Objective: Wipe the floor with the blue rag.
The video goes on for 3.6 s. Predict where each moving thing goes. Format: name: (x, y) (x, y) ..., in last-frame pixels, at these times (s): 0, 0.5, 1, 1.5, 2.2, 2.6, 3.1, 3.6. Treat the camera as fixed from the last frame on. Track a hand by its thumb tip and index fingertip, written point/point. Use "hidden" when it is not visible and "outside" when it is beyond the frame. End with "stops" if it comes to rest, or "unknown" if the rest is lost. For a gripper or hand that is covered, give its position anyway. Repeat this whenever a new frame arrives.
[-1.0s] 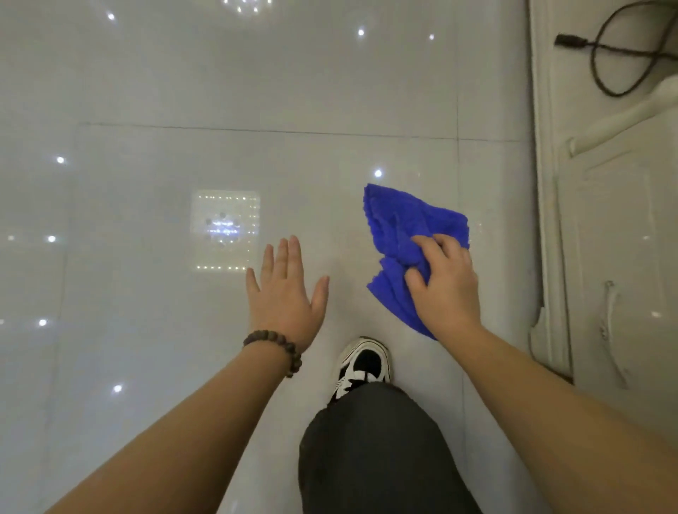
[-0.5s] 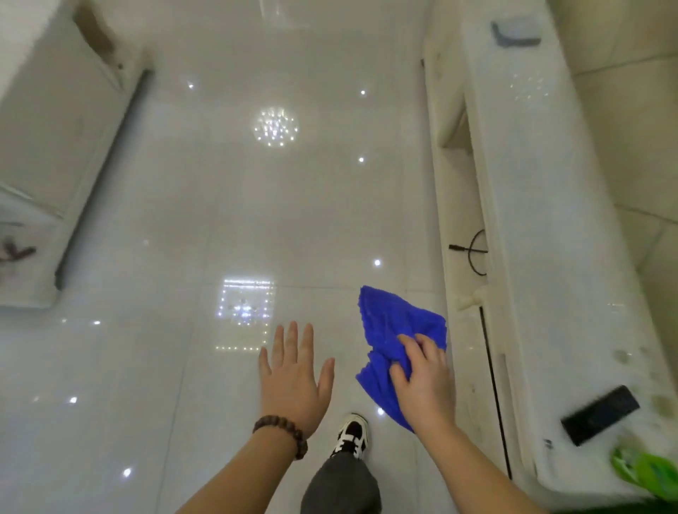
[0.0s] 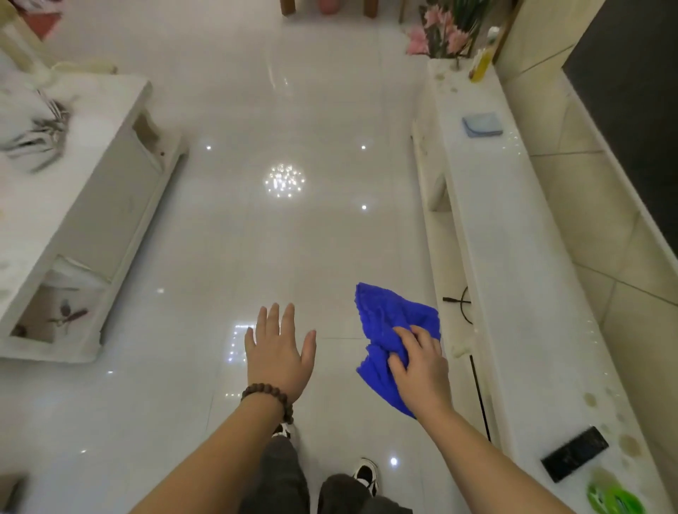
dark blue rag: (394, 339) (354, 204) (375, 139) (441, 99) (480, 63) (493, 84) (494, 143) (491, 168)
left hand: (309, 326)/(288, 300) (285, 190)/(275, 170) (321, 113)/(320, 100) (406, 70)/(409, 63) (464, 57)/(465, 64) (486, 84)/(488, 83) (476, 127)/(488, 116) (481, 163)/(497, 157)
right hand: (393, 349)/(395, 328) (350, 210)/(360, 197) (366, 143)/(380, 136) (431, 102)/(444, 99) (473, 64)/(488, 66) (492, 85)/(498, 87) (490, 166)/(506, 172) (484, 173)/(500, 178)

